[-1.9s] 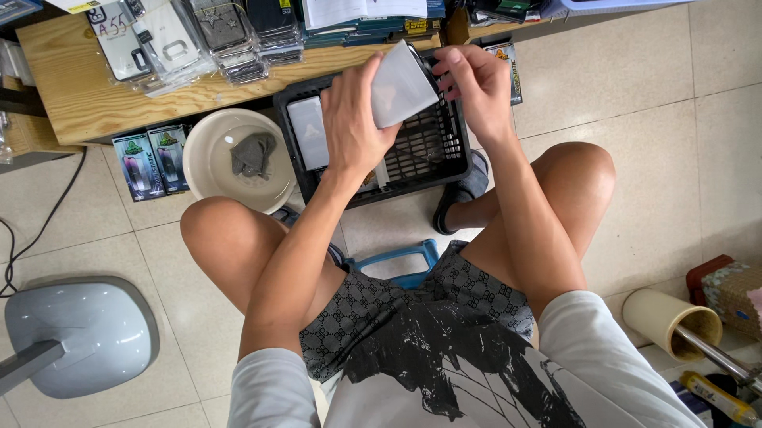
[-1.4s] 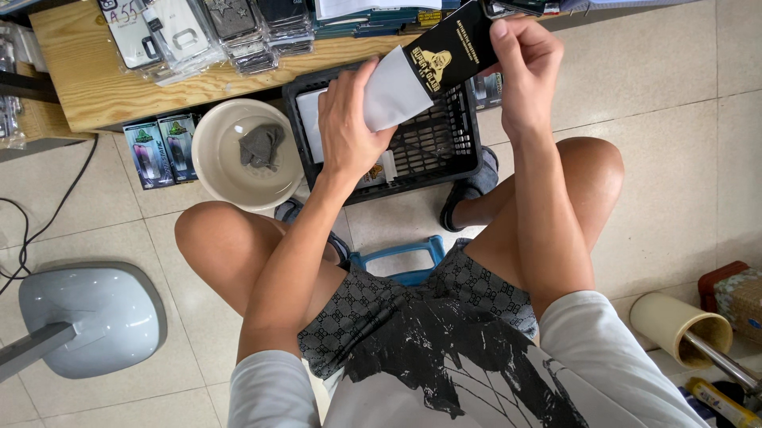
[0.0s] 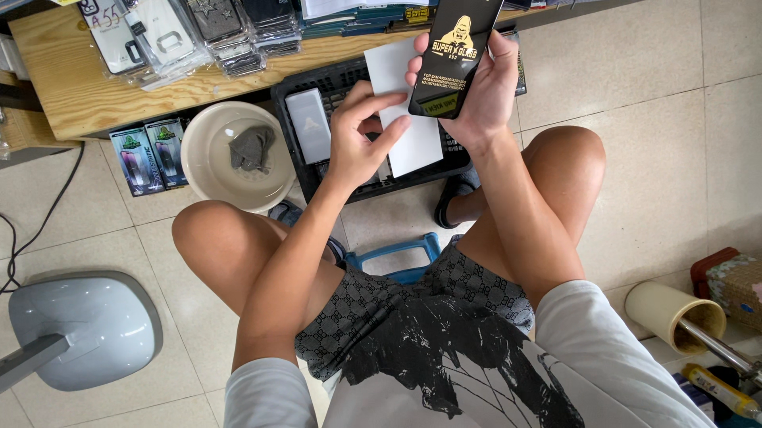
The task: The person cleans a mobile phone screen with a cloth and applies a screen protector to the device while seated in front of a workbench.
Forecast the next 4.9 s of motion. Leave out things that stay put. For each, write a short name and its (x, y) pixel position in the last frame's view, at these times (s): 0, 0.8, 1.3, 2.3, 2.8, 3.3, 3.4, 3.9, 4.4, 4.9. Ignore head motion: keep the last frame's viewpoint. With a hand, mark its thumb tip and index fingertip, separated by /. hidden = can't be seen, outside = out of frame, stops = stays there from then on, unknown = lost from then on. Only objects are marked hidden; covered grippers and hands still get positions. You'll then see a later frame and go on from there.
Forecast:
white paper sleeve: (402, 109) (411, 132) (413, 144) (406, 152) (386, 92) (377, 104) (373, 100) (374, 102) (389, 111) (385, 109)
black Super Glass screen protector: (455, 50) (459, 65) (453, 68) (451, 69) (438, 56) (402, 92) (401, 88) (402, 87) (419, 101) (416, 101)
left hand: (407, 116)/(407, 97) (411, 125)/(412, 111) (417, 137)/(415, 119) (409, 139)/(403, 121) (369, 94)/(381, 75) (394, 101)/(389, 72) (390, 99)/(380, 64) (393, 102)/(384, 65) (408, 114)/(402, 75) (404, 115)/(400, 77)
right hand: (488, 30)/(434, 35) (536, 3)/outside (509, 9)/outside (521, 12)/outside (428, 42)/(432, 32) (426, 52)/(418, 35) (429, 50)/(422, 32) (399, 93)/(418, 27) (393, 96)/(445, 48) (389, 97)/(443, 52)

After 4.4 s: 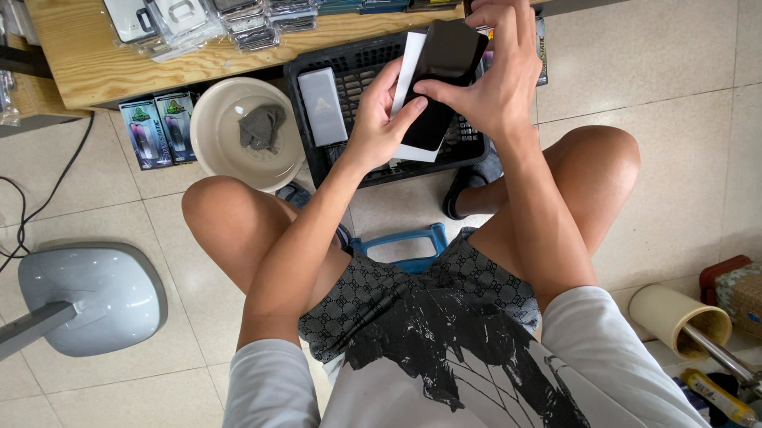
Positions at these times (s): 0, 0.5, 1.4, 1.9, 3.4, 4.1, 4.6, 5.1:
white paper sleeve: (407, 93) (405, 90) (388, 84) (419, 97) (430, 134) (435, 132) (423, 135) (403, 136)
black Super Glass screen protector: (441, 83) (438, 84) (419, 63) (491, 45) (504, 44) (505, 43) (452, 55) hidden
left hand: (427, 97)/(423, 55) (423, 97)/(421, 57) (414, 84)/(406, 56) (410, 79)/(409, 94) (437, 122)/(418, 135) (441, 123)/(423, 134) (439, 115)/(404, 132) (424, 103)/(424, 119)
right hand: (413, 77)/(473, 26) (410, 78)/(470, 31) (424, 61)/(444, 18) (529, 10)/(517, 7) outside/(489, 5) outside/(485, 0) (507, 17)/(428, 21) unknown

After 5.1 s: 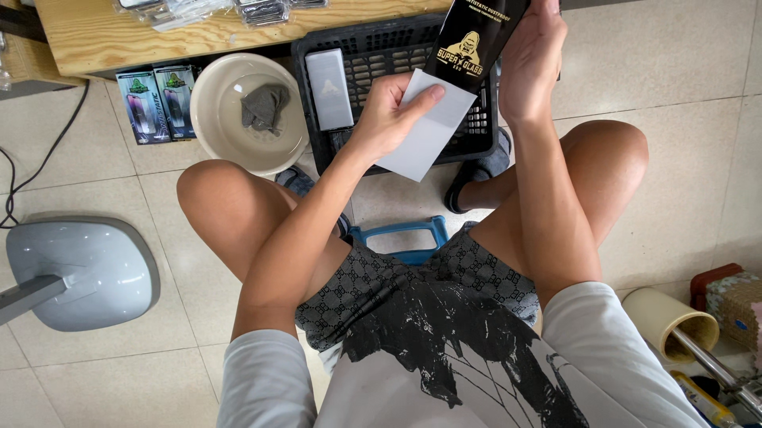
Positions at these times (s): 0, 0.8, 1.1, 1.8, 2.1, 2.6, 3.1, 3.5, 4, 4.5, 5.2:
white paper sleeve: (426, 126) (376, 66) (354, 70) (415, 87) (404, 89) stops
white paper sleeve: (329, 89) (329, 89) (329, 89) (329, 89) (329, 89) (329, 89) (241, 90) (265, 79) (274, 100) (173, 87) (283, 122)
left hand: (440, 93)/(438, 110) (375, 31)/(387, 22) (317, 13)/(329, 9) (342, 36)/(369, 35) (315, 32)/(352, 34) (373, 57)/(389, 55) (369, 60)/(392, 58) (368, 55)/(387, 51) (406, 79)/(419, 82) (359, 43)/(294, 12) (420, 105)/(392, 32)

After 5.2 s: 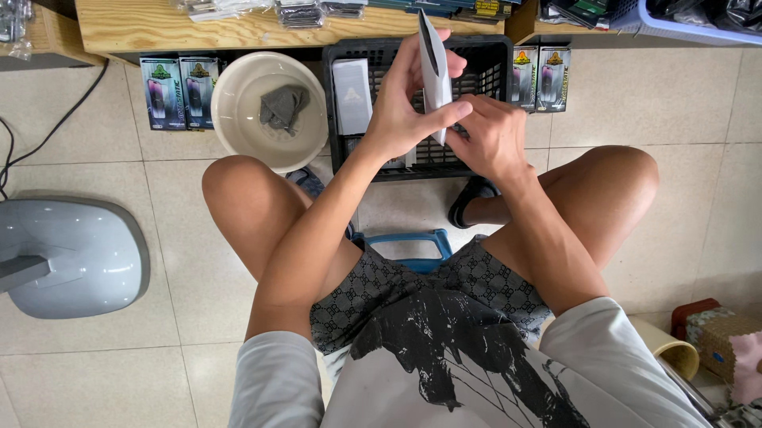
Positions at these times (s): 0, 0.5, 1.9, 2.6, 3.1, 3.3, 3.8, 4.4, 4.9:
white paper sleeve: (435, 74) (456, 76) (453, 88) (450, 91) (444, 82) (445, 81) (460, 95) (433, 77) (464, 76)
black Super Glass screen protector: hidden (473, 77) (468, 97) (467, 101) (479, 82) (487, 72) (499, 83) (598, 68) (538, 78)
left hand: (467, 106)/(447, 37) (445, 112)/(447, 49) (433, 107)/(450, 62) (414, 110)/(445, 67) (420, 114)/(435, 52) (428, 115)/(432, 53) (461, 137)/(454, 71) (450, 95)/(422, 41) (463, 92)/(438, 70)
right hand: (451, 118)/(456, 118) (498, 75)/(487, 77) (480, 98)/(472, 102) (486, 108)/(478, 108) (508, 92)/(505, 94) (529, 72)/(506, 66) (482, 135)/(495, 51) (670, 53)/(617, 28) (593, 70)/(507, 44)

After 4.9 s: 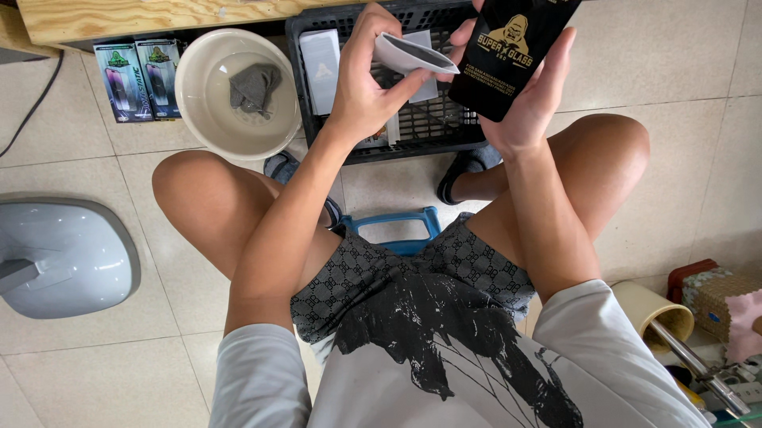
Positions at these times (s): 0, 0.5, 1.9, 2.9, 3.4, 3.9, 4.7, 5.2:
white paper sleeve: (411, 57) (401, 72) (321, 71) stops
black Super Glass screen protector: (510, 48) (504, 51) (496, 46) (539, 44) (533, 39) (505, 46) (441, 68) (458, 48)
white paper sleeve: hidden hidden (367, 94) (381, 97) (400, 62) (478, 43) (324, 117) (316, 94)
left hand: (430, 67)/(398, 44) (417, 68)/(390, 58) (307, 83)/(299, 49) (360, 108)/(363, 111) (387, 87)/(385, 77) outside/(363, 27) (313, 26)/(315, 33) (236, 12)/outside
right hand: (569, 36)/(474, 8) (562, 44)/(464, 16) (548, 27)/(471, 23) (581, 35)/(501, 26) (575, 30)/(495, 10) (549, 27)/(477, 8) (472, 48)/(417, 39) (490, 32)/(429, 31)

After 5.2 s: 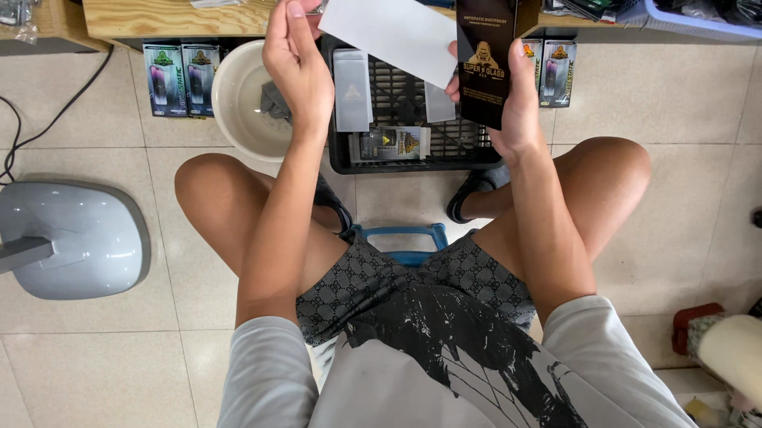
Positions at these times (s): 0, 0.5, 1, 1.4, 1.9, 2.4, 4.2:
black Super Glass screen protector: (485, 59) (468, 99) (543, 56) (537, 60) (515, 65) (486, 56) hidden
white paper sleeve: (393, 36) (423, 124) (449, 116) (452, 112) (444, 120) (452, 119) (279, 44)
left hand: (293, 11)/(319, 3) (439, 124)/(440, 112) (447, 105)/(406, 115) (448, 104)/(404, 111) (454, 118)/(410, 117) (458, 106)/(432, 122) (349, 10)/outside
right hand: (515, 45)/(458, 45) (493, 93)/(465, 119) (605, 49)/(518, 26) (601, 47)/(499, 36) (573, 49)/(486, 44) (582, 47)/outside (376, 99)/(380, 113)

